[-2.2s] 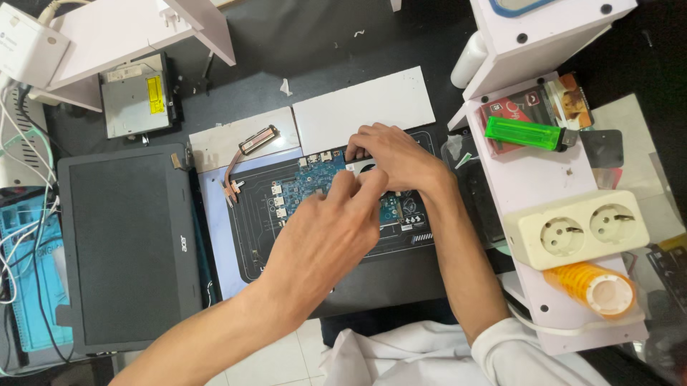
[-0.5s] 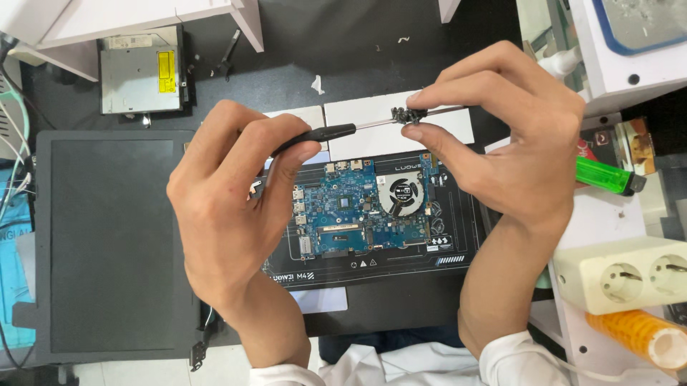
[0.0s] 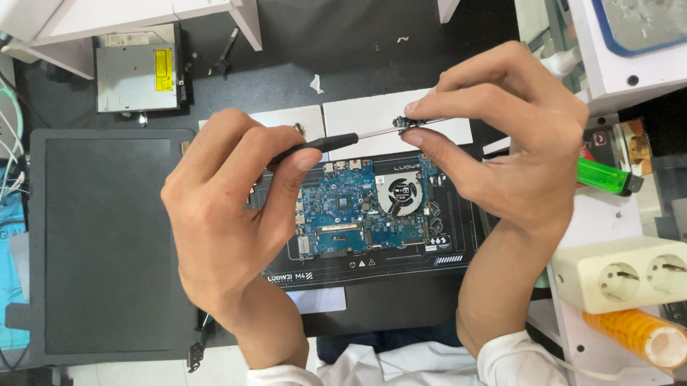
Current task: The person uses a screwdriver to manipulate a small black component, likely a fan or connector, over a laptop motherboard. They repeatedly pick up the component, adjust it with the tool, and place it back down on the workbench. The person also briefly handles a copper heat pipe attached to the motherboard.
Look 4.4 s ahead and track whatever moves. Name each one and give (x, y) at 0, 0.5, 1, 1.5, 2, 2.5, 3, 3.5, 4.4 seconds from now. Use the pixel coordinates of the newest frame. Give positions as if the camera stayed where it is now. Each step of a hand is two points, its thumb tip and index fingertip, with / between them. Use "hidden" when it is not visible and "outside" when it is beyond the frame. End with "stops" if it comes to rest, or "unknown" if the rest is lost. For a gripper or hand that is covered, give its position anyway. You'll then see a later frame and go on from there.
left hand: (314, 144)/(292, 141) (309, 144)/(292, 152) (322, 153)/(297, 145) (324, 157)/(298, 152) (319, 156)/(295, 155) (328, 154)/(300, 151) (329, 145)/(305, 144) (327, 141)/(303, 143) (321, 135)/(297, 142)
right hand: (413, 129)/(425, 111) (411, 134)/(426, 113) (409, 139)/(423, 112) (411, 140)/(423, 118) (410, 123)/(428, 111) (416, 111)/(427, 115) (411, 94)/(432, 101) (414, 87)/(429, 92) (408, 83)/(425, 85)

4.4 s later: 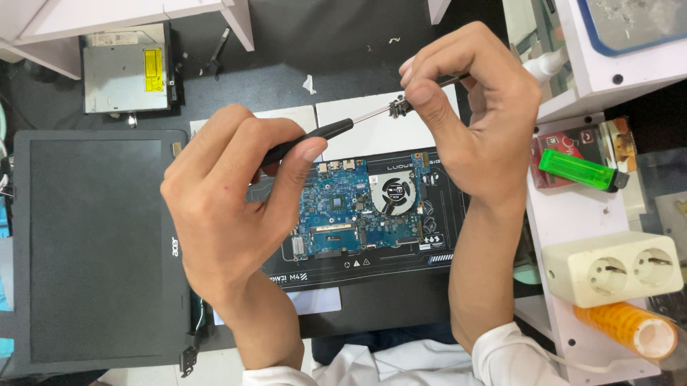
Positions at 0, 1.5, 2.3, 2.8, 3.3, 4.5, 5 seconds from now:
black-handled screwdriver with a clump of screws on its shaft: (350, 123) (313, 179) (321, 185) (312, 209) (315, 158) (328, 143) (327, 142)
left hand: (319, 132)/(295, 139) (285, 184)/(288, 168) (294, 190)/(297, 174) (292, 216)/(291, 201) (281, 167)/(276, 143) (309, 156)/(302, 127) (304, 156)/(299, 126)
right hand: (404, 80)/(421, 83) (399, 151)/(393, 130) (393, 143)/(389, 99) (394, 140)/(390, 94) (403, 172)/(401, 140) (406, 140)/(407, 119) (398, 147)/(402, 120)

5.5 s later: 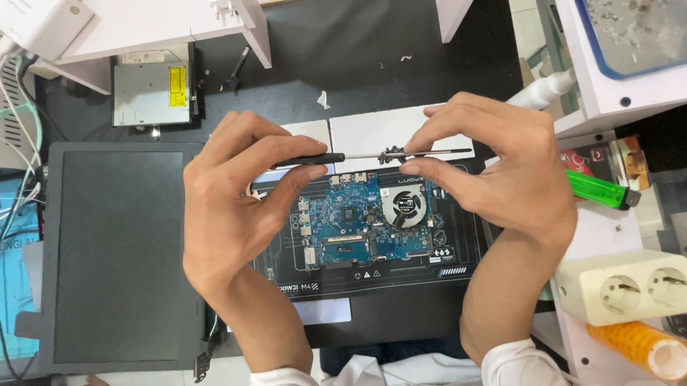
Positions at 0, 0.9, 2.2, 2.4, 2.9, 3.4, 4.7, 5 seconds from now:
black-handled screwdriver with a clump of screws on its shaft: (343, 158) (349, 157) (350, 152) (350, 151) (348, 147) (345, 142) (338, 137) (337, 142)
left hand: (322, 172)/(317, 143) (332, 174)/(319, 144) (322, 164)/(317, 139) (322, 164)/(317, 140) (316, 158)/(315, 140) (312, 143)/(308, 134) (303, 139)/(300, 139) (316, 147)/(308, 127)
right hand: (405, 160)/(416, 139) (412, 158)/(424, 134) (402, 162)/(420, 129) (404, 159)/(420, 129) (408, 157)/(423, 134) (401, 153)/(418, 133) (395, 146)/(403, 117) (398, 149)/(408, 122)

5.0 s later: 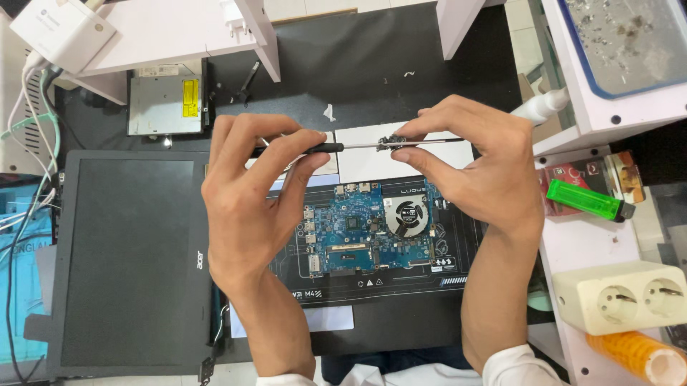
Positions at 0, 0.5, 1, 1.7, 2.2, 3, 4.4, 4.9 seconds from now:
black-handled screwdriver with a clump of screws on its shaft: (343, 147) (341, 141) (341, 142) (348, 140) (345, 140) (326, 146) hidden hidden
left hand: (324, 152)/(317, 132) (322, 148)/(313, 132) (322, 148)/(314, 135) (328, 148)/(319, 131) (327, 145)/(315, 134) (303, 151)/(291, 139) (410, 194)/(419, 190) (441, 206)/(442, 203)
right hand: (401, 154)/(411, 129) (403, 143)/(417, 129) (403, 142)/(414, 132) (407, 132)/(412, 123) (416, 117)/(424, 110) (445, 97)/(456, 93) (423, 216)/(440, 178) (426, 214)/(442, 179)

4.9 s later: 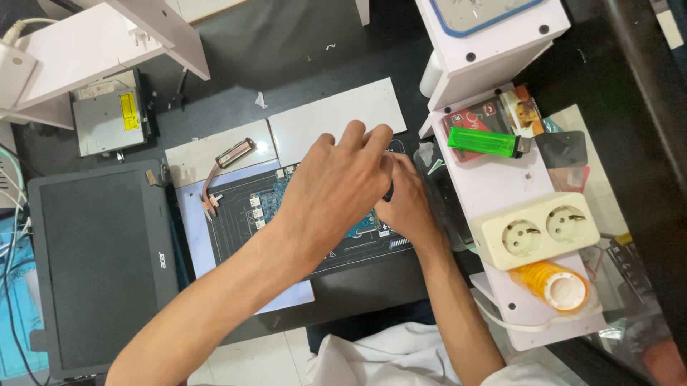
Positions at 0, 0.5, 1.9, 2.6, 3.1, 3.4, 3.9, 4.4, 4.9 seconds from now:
black-handled screwdriver with a clump of screws on its shaft: hidden hidden hidden hidden (300, 169) (207, 199) (202, 257) (140, 247) (217, 260)
left hand: (354, 174)/(352, 172) (344, 173)/(343, 174) (357, 163)/(354, 164) (333, 161)/(331, 158) (293, 169)/(277, 159) (188, 201)/(166, 209) (183, 267)/(182, 271) (127, 255)/(126, 267) (191, 269)/(185, 273)
right hand: (362, 184)/(368, 146) (361, 186)/(372, 142) (359, 186)/(367, 153) (359, 181)/(363, 145) (349, 177)/(348, 166) (323, 185)/(313, 175) (250, 235)/(223, 217) (294, 212)/(284, 193) (315, 227)/(310, 200)

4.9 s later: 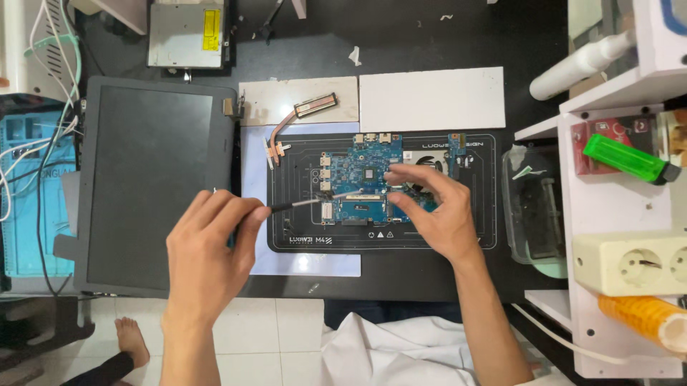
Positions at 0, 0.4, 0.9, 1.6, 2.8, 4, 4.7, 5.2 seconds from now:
black-handled screwdriver with a clump of screws on its shaft: (292, 205) (336, 203) (369, 199) (397, 181) hidden hidden (296, 213) (294, 226)
left hand: (264, 208)/(256, 211) (312, 203)/(302, 203) (351, 194)/(338, 194) (416, 183)/(409, 172) (449, 140)/(449, 134) (422, 141)/(431, 132) (274, 223)/(270, 222) (277, 240)/(281, 242)
right hand: (390, 196)/(393, 167) (411, 210)/(415, 195) (439, 206)/(453, 197) (441, 189)/(458, 181) (439, 185)/(450, 159) (450, 178)/(471, 150) (368, 187)/(364, 180) (304, 210)/(293, 199)

